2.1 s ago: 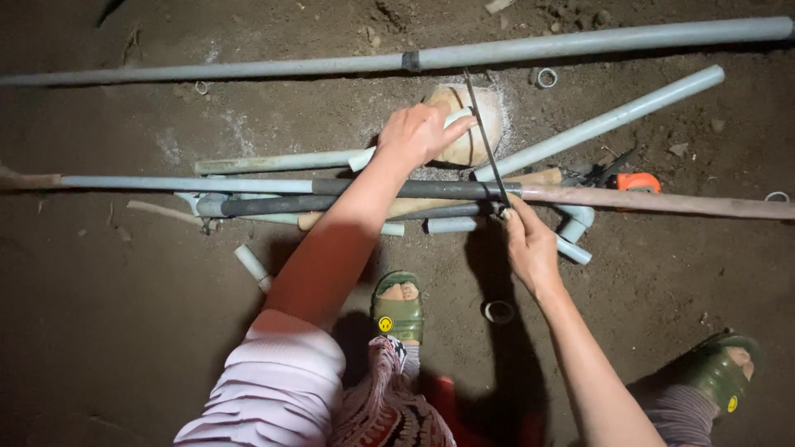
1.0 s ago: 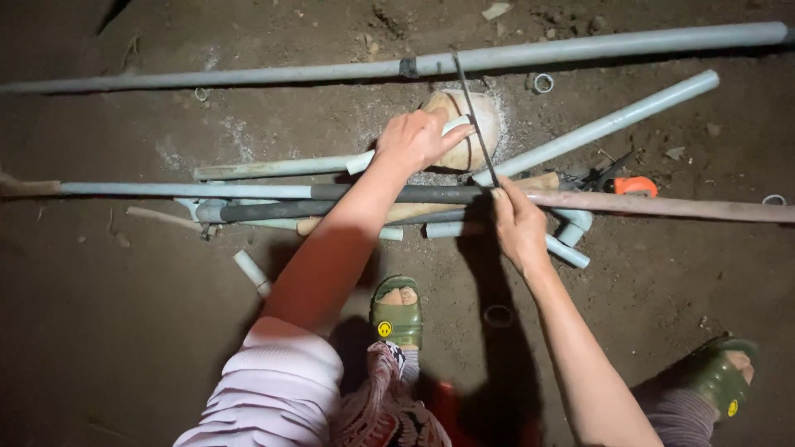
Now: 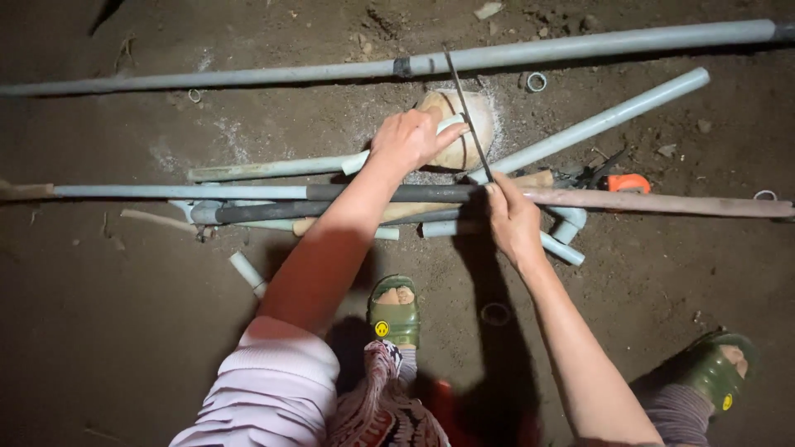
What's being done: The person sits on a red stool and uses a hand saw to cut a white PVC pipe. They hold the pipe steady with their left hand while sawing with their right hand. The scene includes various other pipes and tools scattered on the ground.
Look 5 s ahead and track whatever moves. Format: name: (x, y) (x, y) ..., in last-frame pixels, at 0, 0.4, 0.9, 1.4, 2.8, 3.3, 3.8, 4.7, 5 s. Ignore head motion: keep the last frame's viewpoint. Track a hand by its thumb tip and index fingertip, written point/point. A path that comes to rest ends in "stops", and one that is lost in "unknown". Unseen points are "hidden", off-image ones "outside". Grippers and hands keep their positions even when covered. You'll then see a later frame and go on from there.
thin hacksaw blade: (471, 128) (480, 139) (478, 137) (476, 131) (484, 151) (484, 151) (485, 148) (478, 142) (470, 126)
right hand: (491, 188)/(490, 172) (502, 204)/(499, 187) (499, 203)/(497, 185) (499, 197)/(497, 181) (505, 215)/(503, 197) (501, 217)/(499, 199) (507, 216)/(504, 200) (496, 208)/(495, 190) (487, 188)/(489, 173)

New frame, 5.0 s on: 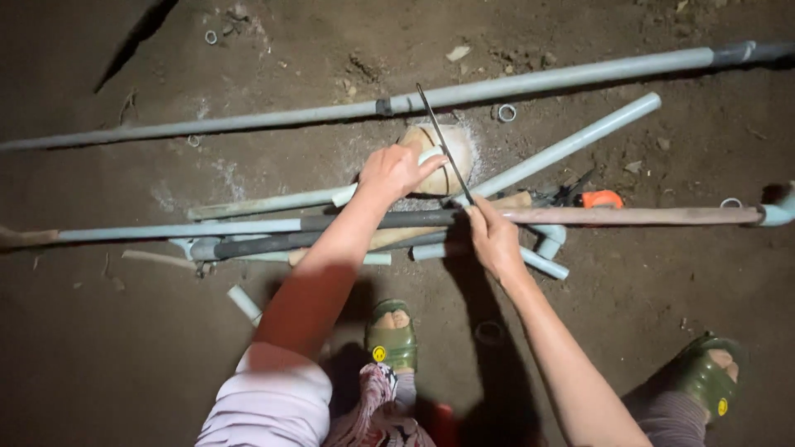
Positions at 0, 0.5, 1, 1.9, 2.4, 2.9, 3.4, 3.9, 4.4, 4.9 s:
short white PVC pipe: (389, 174) (384, 177) (388, 207) (455, 239) (438, 213) (493, 201) (451, 165) (391, 166) (466, 195) (491, 197)
thin hacksaw blade: (448, 154) (456, 173) (527, 208) (776, 251) (666, 204) (771, 188) (660, 156) (581, 159) (681, 151) (686, 128)
left hand: (446, 159)/(414, 164) (441, 162)/(412, 158) (497, 214)/(455, 179) (763, 230)/(552, 187) (624, 198)/(517, 175) (709, 177)/(566, 159) (632, 112)/(528, 125) (529, 105)/(460, 119) (649, 159)/(557, 159) (694, 170)/(568, 161)
right hand: (469, 210)/(470, 196) (484, 233)/(482, 214) (536, 308)/(539, 264) (688, 421)/(710, 341) (657, 373)/(674, 299) (719, 385)/(730, 284) (660, 335)/(642, 252) (608, 330)/(604, 257) (684, 310)/(669, 235) (669, 282)/(675, 217)

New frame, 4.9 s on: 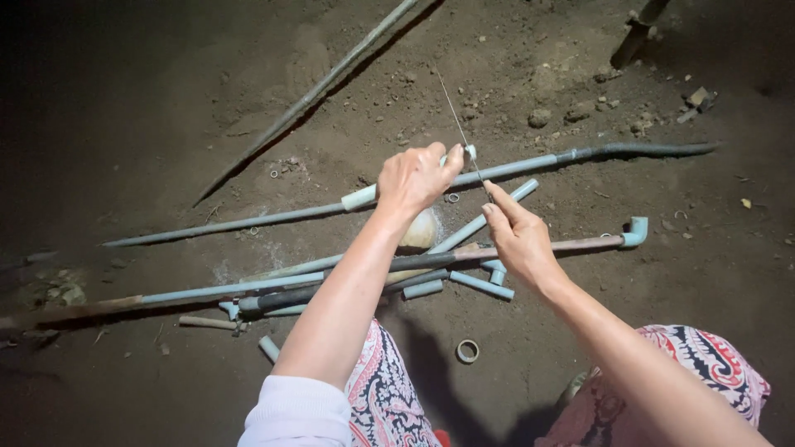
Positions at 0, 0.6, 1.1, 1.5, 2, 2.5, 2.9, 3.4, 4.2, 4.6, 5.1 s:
left hand: (459, 149)/(440, 169) (447, 149)/(431, 172) (465, 150)/(449, 171) (465, 155)/(451, 178) (448, 136)/(444, 161) (460, 152)/(443, 176) (454, 146)/(448, 169) (460, 145)/(447, 167) (464, 162)/(451, 183) (462, 155)/(451, 174) (460, 148)/(450, 167)

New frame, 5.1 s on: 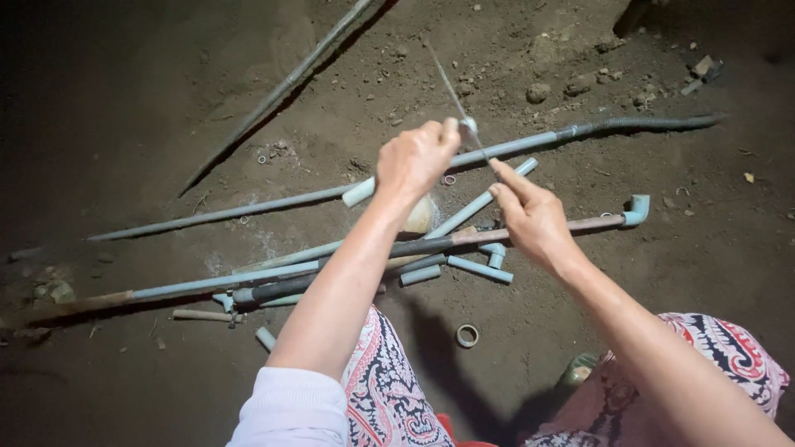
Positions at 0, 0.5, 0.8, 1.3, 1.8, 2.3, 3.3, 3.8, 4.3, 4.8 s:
short white PVC pipe: (410, 161) (421, 173) (420, 169) (415, 167) (419, 164) (420, 162) (422, 171) (418, 167) (412, 166) (426, 178)
thin hacksaw blade: (470, 124) (477, 130) (492, 124) (516, 156) (491, 156) (491, 146) (489, 147) (484, 144) (485, 153) (491, 146)
left hand: (458, 129)/(447, 149) (468, 140)/(450, 155) (466, 151)/(456, 144) (461, 145)/(453, 143) (465, 139)/(452, 141) (470, 139)/(456, 141) (474, 148)/(459, 150) (469, 145)/(455, 148) (461, 142)/(447, 142) (479, 160)/(464, 160)
right hand: (499, 194)/(490, 168) (501, 190)/(497, 167) (514, 177)/(507, 165) (526, 213)/(529, 169) (516, 212)/(512, 187) (512, 204)/(509, 180) (503, 192)/(496, 166) (505, 195)/(497, 170) stops

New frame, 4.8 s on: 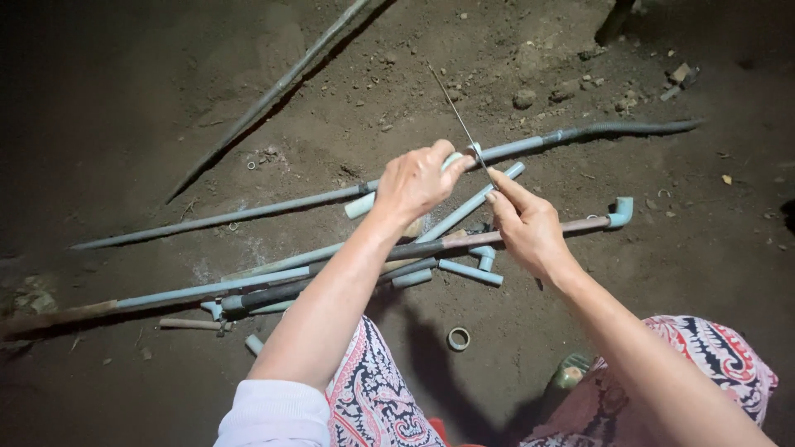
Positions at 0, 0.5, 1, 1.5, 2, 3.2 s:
short white PVC pipe: (414, 181) (403, 177) (393, 176) (406, 187) (383, 173) (387, 182)
thin hacksaw blade: (477, 150) (471, 157) (458, 148) (465, 148) (457, 154) (455, 159)
left hand: (466, 163)/(451, 163) (452, 155)/(441, 156) (444, 158)/(430, 157) (460, 170)/(443, 166) (437, 151)/(423, 149) (441, 164)/(430, 159)
right hand: (492, 200)/(489, 176) (485, 203)/(481, 178) (484, 203)/(477, 179) (486, 203)/(481, 177) (483, 211)/(476, 183) (476, 210)/(473, 180)

